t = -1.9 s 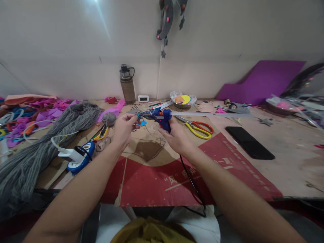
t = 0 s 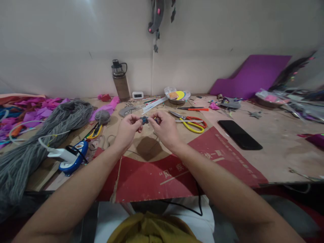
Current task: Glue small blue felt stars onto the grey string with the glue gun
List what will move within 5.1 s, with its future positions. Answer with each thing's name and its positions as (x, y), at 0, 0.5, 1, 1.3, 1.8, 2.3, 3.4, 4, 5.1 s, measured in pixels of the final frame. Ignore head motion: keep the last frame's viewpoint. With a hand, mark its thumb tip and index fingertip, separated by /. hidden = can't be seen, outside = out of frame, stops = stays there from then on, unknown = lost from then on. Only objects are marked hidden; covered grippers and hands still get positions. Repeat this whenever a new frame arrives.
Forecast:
small blue-grey felt star on grey string: (145, 120) (146, 122) (149, 123) (148, 126) (147, 126) (145, 123) (148, 122) (154, 123) (145, 125)
left hand: (144, 120)/(140, 120) (147, 122)/(145, 121) (148, 124)/(148, 122) (147, 127)/(148, 125) (144, 127)/(145, 128) (144, 123)/(142, 123) (149, 123)/(147, 124) (138, 121)/(138, 124) (144, 126)/(143, 127)
right hand: (149, 118)/(151, 121) (149, 118)/(151, 119) (151, 119)/(151, 121) (149, 121)/(149, 124) (148, 124)/(148, 123) (148, 124)/(150, 128) (149, 122)/(151, 122) (156, 123)/(159, 124) (148, 128)/(149, 124)

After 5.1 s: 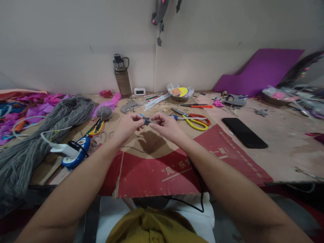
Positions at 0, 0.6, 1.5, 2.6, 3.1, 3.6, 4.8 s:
blue hot glue gun: (173, 118) (173, 118) (173, 118) (173, 118) (169, 119) (166, 120) (160, 108)
small blue-grey felt star on grey string: (147, 122) (153, 120) (155, 118) (144, 117) (137, 110) (131, 106) (132, 108)
left hand: (146, 122)/(145, 123) (149, 116)/(150, 120) (144, 120)/(144, 118) (145, 117)/(141, 118) (138, 111)/(135, 112) (132, 107)/(129, 109) (134, 110)/(131, 112)
right hand: (150, 124)/(151, 121) (155, 119)/(158, 123) (156, 119)/(163, 121) (152, 122)/(152, 125) (158, 118)/(159, 124) (168, 126)/(170, 124) (153, 119)/(153, 115)

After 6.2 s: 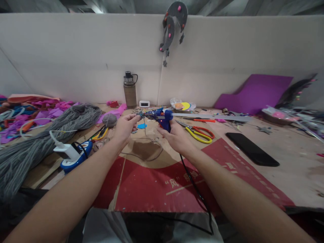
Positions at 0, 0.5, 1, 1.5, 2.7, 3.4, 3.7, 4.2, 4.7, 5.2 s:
blue hot glue gun: (163, 117) (163, 118) (163, 117) (163, 117) (169, 130) hidden hidden hidden hidden hidden
small blue-grey felt star on grey string: (141, 116) (141, 116) (141, 116) (141, 115) (143, 118) (153, 122) (155, 123) (157, 126) (158, 129) (158, 129)
left hand: (142, 116)/(139, 118) (142, 116)/(139, 118) (142, 117)/(139, 119) (142, 116)/(138, 118) (144, 118)/(140, 120) (152, 123)/(150, 123) (153, 124)/(152, 126) (157, 126)/(155, 128) (158, 132)/(157, 134) (160, 132)/(159, 131)
right hand: (158, 127)/(158, 123) (158, 127)/(158, 123) (158, 127)/(157, 122) (158, 127)/(158, 122) (167, 123)/(172, 128) (158, 126)/(159, 125) (160, 123)/(161, 125) (160, 123)/(158, 125) (161, 125)/(160, 125) (161, 125)/(161, 128)

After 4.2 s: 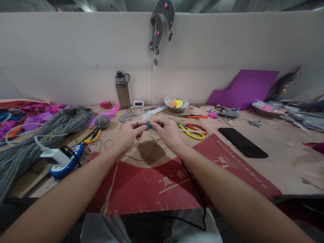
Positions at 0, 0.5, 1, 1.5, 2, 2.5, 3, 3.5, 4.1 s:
left hand: (148, 126)/(147, 128) (150, 132)/(149, 133) (152, 132)/(151, 131) (152, 130)/(151, 132) (150, 128)/(149, 132) (148, 127)/(148, 129) (151, 129)/(151, 133) (154, 132)/(153, 133) (148, 127)/(146, 130)
right hand: (152, 122)/(150, 125) (153, 125)/(152, 124) (152, 124)/(153, 127) stops

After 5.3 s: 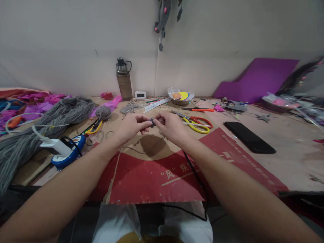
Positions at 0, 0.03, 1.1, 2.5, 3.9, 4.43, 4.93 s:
blue hot glue gun: hidden hidden hidden hidden (169, 123) (167, 122) (167, 116)
small blue-grey felt star on grey string: (152, 122) (152, 123) (151, 124) (146, 117) (136, 103) (95, 83) (121, 96)
left hand: (153, 124)/(152, 126) (153, 123)/(152, 125) (155, 122)/(151, 124) (147, 117)/(144, 118) (137, 104)/(134, 104) (93, 83)/(95, 82) (122, 96)/(118, 95)

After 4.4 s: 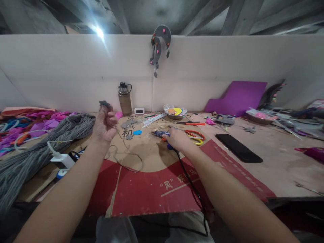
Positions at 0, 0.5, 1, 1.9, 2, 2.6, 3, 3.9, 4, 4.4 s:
blue hot glue gun: (165, 136) (164, 130) (164, 125) (157, 118) (155, 119) (152, 123) stops
small blue-grey felt star on grey string: (105, 105) (125, 114) (132, 122) (135, 125) stops
left hand: (103, 105)/(105, 105) (126, 115)/(123, 114) (133, 123)/(130, 123) (137, 125)/(135, 126) stops

